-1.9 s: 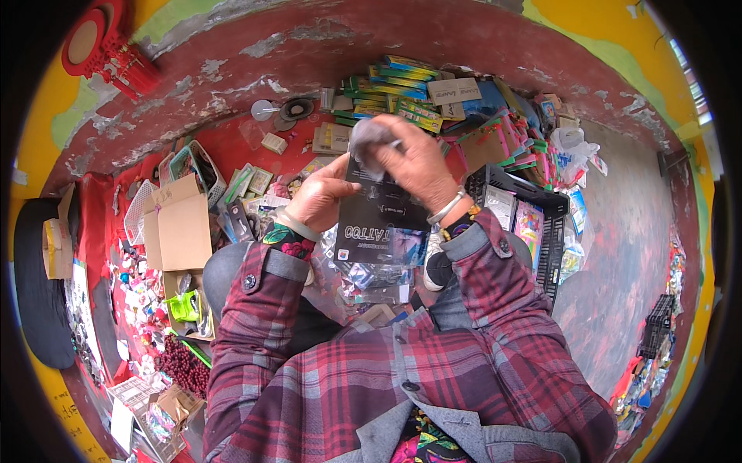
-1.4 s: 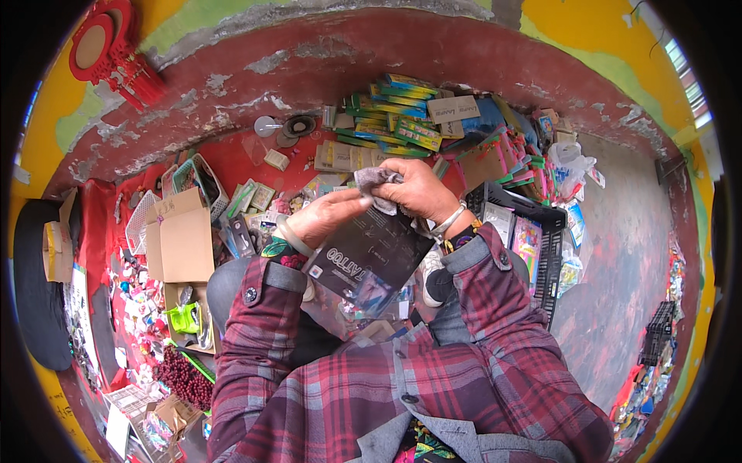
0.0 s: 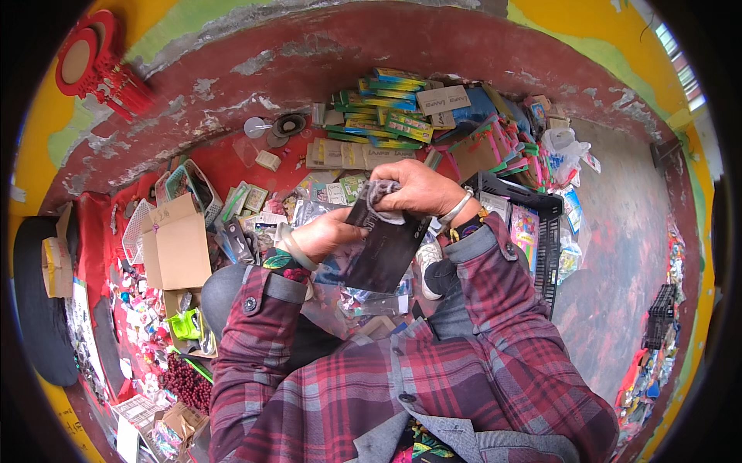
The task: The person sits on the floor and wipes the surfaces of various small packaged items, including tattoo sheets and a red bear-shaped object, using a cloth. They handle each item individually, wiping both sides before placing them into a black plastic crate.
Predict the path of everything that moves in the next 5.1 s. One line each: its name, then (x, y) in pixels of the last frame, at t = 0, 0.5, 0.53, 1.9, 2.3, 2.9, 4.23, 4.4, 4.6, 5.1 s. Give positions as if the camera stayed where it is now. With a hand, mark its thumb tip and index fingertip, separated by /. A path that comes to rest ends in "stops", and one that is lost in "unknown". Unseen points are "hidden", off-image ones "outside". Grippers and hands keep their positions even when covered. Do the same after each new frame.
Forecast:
tattoo sheet package: (380, 243) (373, 241) (373, 240) (341, 155) (326, 157) (342, 171) (371, 146) (371, 146) (359, 147) (323, 125)
gray cloth: (384, 199) (382, 184) (383, 184) (319, 204) (337, 179) (372, 144) (432, 131) (428, 131) (416, 135) (403, 160)
left hand: (366, 236)/(375, 227) (352, 221)/(362, 209) (351, 222)/(362, 210) (278, 161)/(318, 144) (281, 157)/(311, 136) (289, 160)/(315, 142) (280, 156)/(331, 151) (312, 165)/(344, 160) (331, 173)/(347, 168) (301, 159)/(314, 148)
right hand: (380, 208)/(375, 196) (380, 194)/(376, 187) (381, 194)/(377, 188) (323, 222)/(310, 183) (340, 188)/(336, 151) (379, 139)/(379, 115) (437, 118)/(428, 122) (432, 121)/(425, 122) (418, 125)/(412, 120) (411, 128)/(399, 129)

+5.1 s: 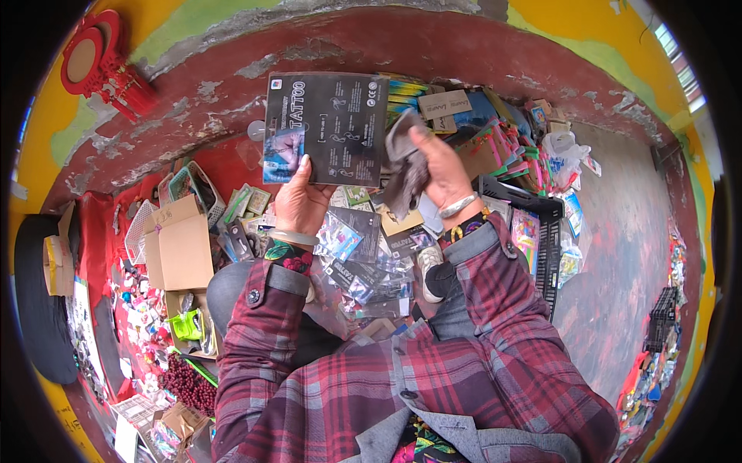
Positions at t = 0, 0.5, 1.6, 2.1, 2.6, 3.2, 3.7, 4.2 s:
tattoo sheet package: (326, 127) (312, 179) (354, 186) (352, 192) (349, 193) (336, 209) (331, 209) (346, 219)
gray cloth: (405, 162) (405, 161) (330, 193) (343, 179) (362, 157) (348, 169) (347, 166) (360, 160)
left hand: (305, 161)/(317, 150) (262, 167)/(308, 150) (312, 187)/(338, 164) (312, 180)/(347, 162) (304, 185)/(335, 166) (297, 185)/(341, 156) (293, 181)/(334, 154) (303, 180)/(342, 154)
right hand: (412, 130)/(400, 132) (373, 188)/(357, 176) (329, 221)/(325, 171) (339, 198)/(344, 150) (352, 174)/(365, 130) (344, 183)/(358, 137) (345, 183)/(359, 136) (359, 159)/(372, 143)

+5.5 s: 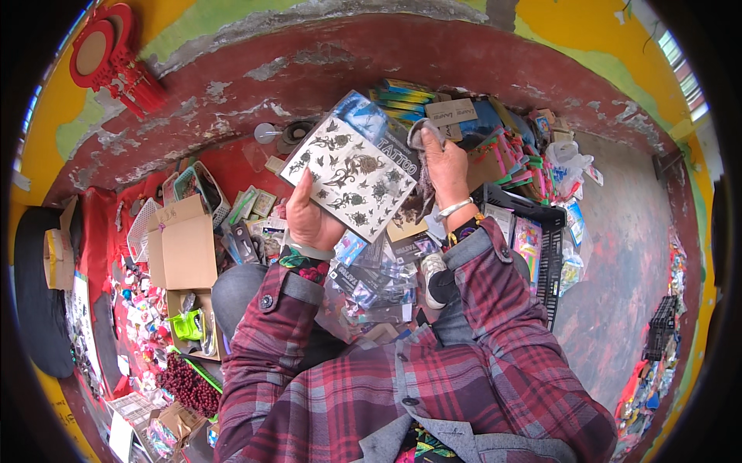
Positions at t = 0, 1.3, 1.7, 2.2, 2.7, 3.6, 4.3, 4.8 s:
tattoo sheet package: (352, 166) (374, 169) (369, 165) (365, 181) (367, 156) (371, 147) (350, 190) (364, 207)
gray cloth: (422, 145) (333, 193) (325, 194) (362, 155) (373, 190) (385, 177) (447, 151) (416, 166)
left hand: (301, 168)/(330, 148) (309, 169)/(346, 154) (303, 167)/(343, 149) (300, 163)/(340, 143) (293, 166)/(332, 149) (299, 174)/(342, 154) (280, 172)/(311, 158) (305, 170)/(340, 167)
right hand: (429, 128)/(433, 145) (344, 206)/(337, 179) (351, 202)/(342, 172) (370, 178)/(367, 146) (345, 214)/(332, 182) (345, 208)/(336, 171) (470, 125)/(446, 122) (410, 154)/(406, 150)

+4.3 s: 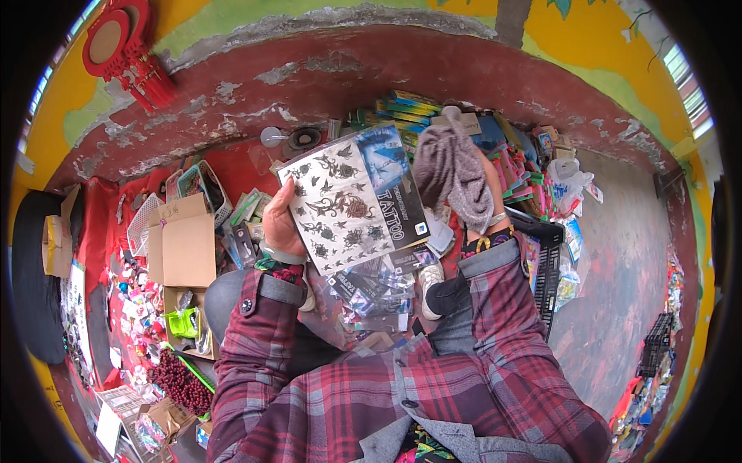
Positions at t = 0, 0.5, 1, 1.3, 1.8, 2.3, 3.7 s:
tattoo sheet package: (354, 199) (366, 216) (377, 170) (363, 163) (405, 157) (339, 141) (501, 281)
gray cloth: (450, 166) (419, 179) (424, 195) (452, 172) (380, 195) (388, 186) (343, 207)
left hand: (286, 178)/(317, 166) (311, 177)/(344, 176) (351, 196)/(364, 182) (337, 188)/(347, 171) (368, 214)/(376, 193) (316, 182)/(335, 170) (314, 173)/(329, 182)
right hand: (473, 141)/(450, 137) (413, 167)/(409, 163) (446, 156)/(434, 164) (486, 150)/(474, 149) (372, 203)/(363, 165) (376, 182)/(363, 179) (532, 284)/(528, 286)

